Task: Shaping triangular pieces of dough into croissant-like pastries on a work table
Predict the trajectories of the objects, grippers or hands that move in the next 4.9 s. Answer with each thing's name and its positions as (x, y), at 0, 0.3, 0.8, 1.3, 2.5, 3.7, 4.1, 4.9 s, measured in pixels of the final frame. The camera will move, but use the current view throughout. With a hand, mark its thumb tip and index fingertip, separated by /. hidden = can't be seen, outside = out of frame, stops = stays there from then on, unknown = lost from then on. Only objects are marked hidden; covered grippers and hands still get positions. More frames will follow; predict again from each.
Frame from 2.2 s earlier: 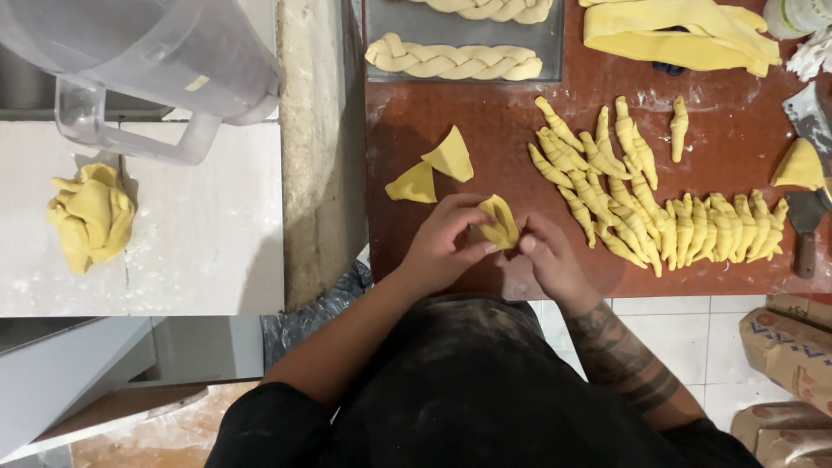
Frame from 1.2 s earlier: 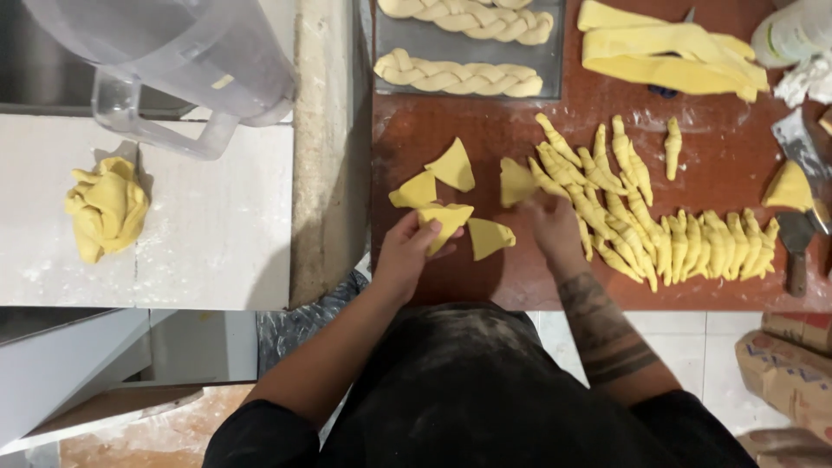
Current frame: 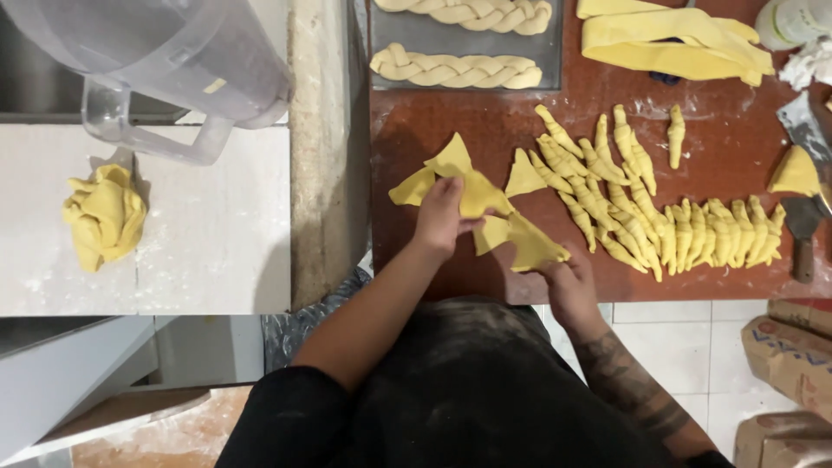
yellow dough triangle: (533, 246) (564, 286) (549, 302) (527, 297) (519, 244) (525, 234) (519, 239) (504, 252)
yellow dough triangle: (490, 234) (490, 234) (456, 225) (447, 221) stops
yellow dough triangle: (478, 195) (450, 172) (453, 179) stops
left hand: (456, 176)/(461, 180) (468, 200)/(464, 186) (439, 232)/(431, 209) (535, 309)/(514, 316) (513, 227)/(519, 218) (507, 270)/(489, 259) (501, 279)/(499, 297) (487, 297)/(487, 300)
right hand: (538, 263)/(541, 260) (566, 296)/(565, 286) (560, 310)/(555, 294) (527, 274)/(540, 283) (549, 229)/(552, 233) (560, 206)/(568, 196) (501, 194)/(523, 163) (509, 253)/(515, 242)

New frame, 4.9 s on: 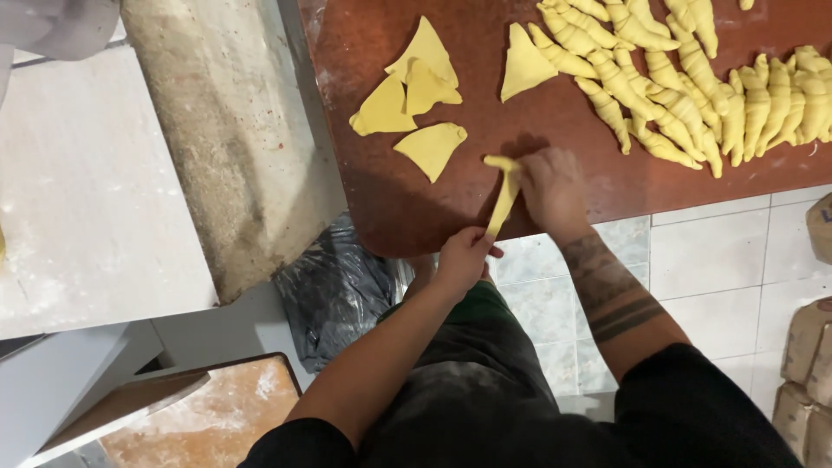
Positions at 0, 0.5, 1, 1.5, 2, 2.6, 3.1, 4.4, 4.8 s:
yellow dough triangle: (508, 175) (515, 165) (500, 189) (492, 195) (483, 225) (513, 154) (508, 172) (775, 23) (775, 23)
yellow dough triangle: (432, 147) (432, 147) (432, 147) (432, 147) (432, 147) (432, 147) (432, 147) (466, 212) (467, 215)
left hand: (491, 236)/(493, 239) (491, 211)/(493, 221) (479, 225)/(483, 232) (478, 225)/(485, 232) (464, 275)/(460, 285) (434, 277)/(439, 272) (412, 284)/(416, 279) (469, 198)/(477, 176) (460, 202)/(461, 199)
right hand: (515, 175)/(522, 160) (493, 112)/(533, 68) (472, 180)/(512, 142) (512, 158)/(526, 126) (439, 227)/(477, 180) (493, 161)/(508, 121) (524, 180)/(545, 153) (458, 223)/(460, 212) (472, 215)/(478, 204)

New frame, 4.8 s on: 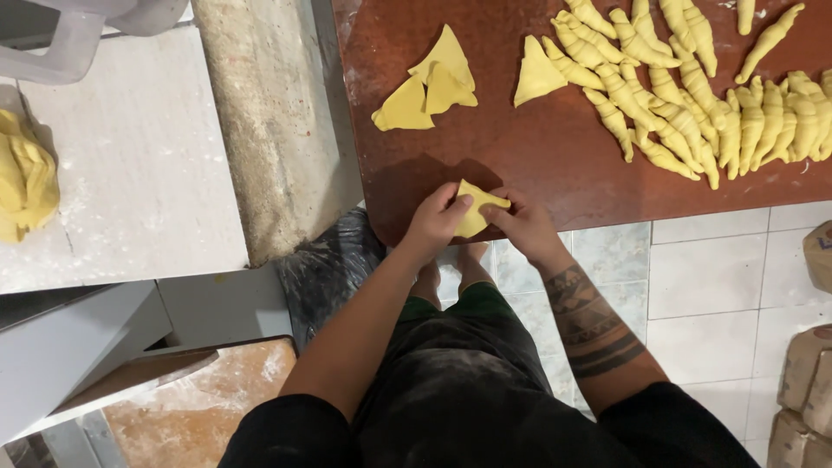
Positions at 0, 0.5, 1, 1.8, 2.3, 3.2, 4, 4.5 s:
yellow dough triangle: (476, 209) (480, 227) (501, 162) (497, 158) (494, 166) (497, 165) (486, 166) (483, 181)
left hand: (471, 194)/(472, 193) (491, 225)/(477, 221) (459, 234)/(466, 242) (462, 217)/(438, 216) (488, 136)/(491, 131) (460, 222)/(456, 202) (454, 233)/(456, 232) (453, 247)/(450, 243)
right hand: (482, 209)/(488, 199) (477, 195)/(482, 199) (507, 104)/(532, 123) (537, 146)/(546, 136) (538, 159)/(537, 149) (513, 197)/(537, 156) (468, 123)/(519, 84) (474, 181)/(500, 151)

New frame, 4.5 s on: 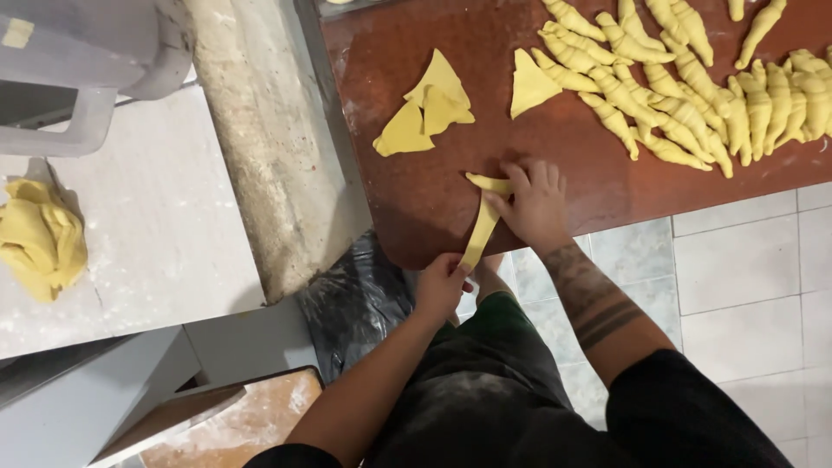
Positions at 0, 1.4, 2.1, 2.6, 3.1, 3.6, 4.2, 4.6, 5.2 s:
yellow dough triangle: (493, 195) (500, 219) (491, 194) (511, 159) (497, 198) (486, 242) outside stops
yellow dough triangle: (403, 133) (403, 133) (403, 133) (403, 133) (403, 133) (403, 133) (403, 133) (403, 137) (528, 160)
left hand: (469, 263)/(466, 260) (474, 246)/(472, 246) (491, 234)/(485, 227) (493, 199)/(492, 206) (418, 312)/(412, 303) (409, 275)/(404, 267) (444, 174)/(426, 174) (408, 145)/(385, 140) (520, 184)/(513, 192)
right hand: (483, 196)/(506, 164) (459, 196)/(483, 159) (510, 202)/(517, 196) (494, 139)/(525, 102) (466, 167)/(503, 129) (491, 244)/(489, 227) (649, 51)/(653, 32) (521, 111)/(511, 102) (512, 118)/(531, 132)

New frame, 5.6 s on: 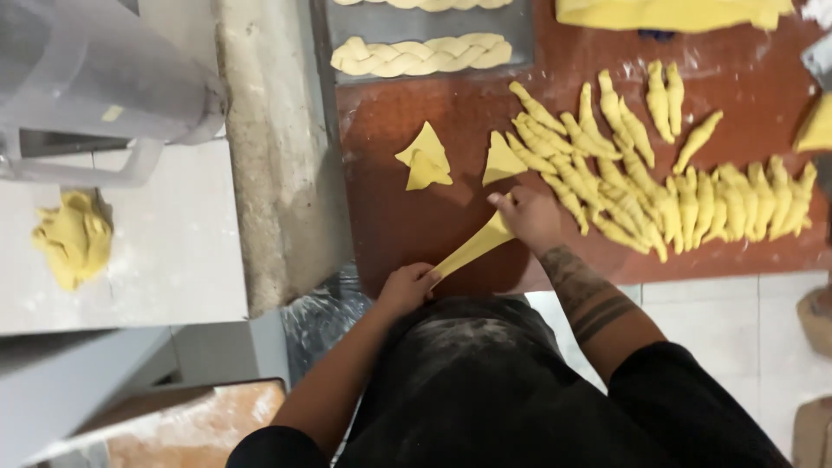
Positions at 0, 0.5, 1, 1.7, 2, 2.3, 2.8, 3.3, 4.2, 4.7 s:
yellow dough triangle: (484, 239) (460, 238) (468, 238) (473, 236) (472, 231) (461, 241) (459, 248) (519, 203) (500, 218) (479, 241)
left hand: (438, 273)/(438, 273) (426, 292)/(415, 294) (473, 209)/(477, 199) (455, 226)/(460, 212) (450, 266)/(440, 264) (439, 290)/(435, 296) (427, 294)/(427, 300) (476, 255)/(472, 258) (471, 253)/(460, 258) (456, 269)/(452, 281)
right hand: (492, 200)/(512, 210) (451, 201)/(482, 204) (489, 230)/(500, 223) (502, 242)/(515, 233) (474, 175)/(501, 155) (443, 209)/(480, 183) (464, 248)/(473, 238) (522, 164)/(553, 148) (509, 163)/(552, 135) (446, 219)/(477, 190)

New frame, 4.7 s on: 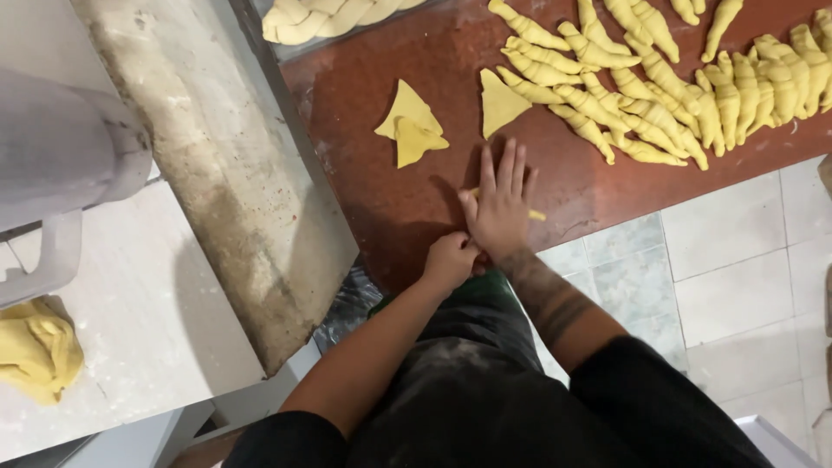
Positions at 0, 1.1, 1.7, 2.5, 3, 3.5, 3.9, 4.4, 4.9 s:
yellow dough triangle: (502, 205) (506, 164) (490, 207) (477, 246) outside outside stops
yellow dough triangle: (416, 140) (416, 140) (416, 140) (416, 140) (416, 140) (464, 141) (514, 157) (491, 220) (480, 218)
left hand: (481, 242)/(480, 256) (498, 200)/(494, 207) (449, 263)/(441, 257) (431, 246)/(429, 240) (436, 174)/(431, 174) (466, 156)/(450, 143) (525, 166)/(506, 172) (466, 241)/(464, 240) (452, 257)/(450, 256)
right hand: (458, 191)/(485, 148) (516, 115)/(534, 91) (440, 220)/(476, 173) (479, 248)/(475, 236) outside (541, 129)/(524, 84) (520, 156)/(509, 146) (496, 195)/(508, 201) (478, 185)/(482, 172)

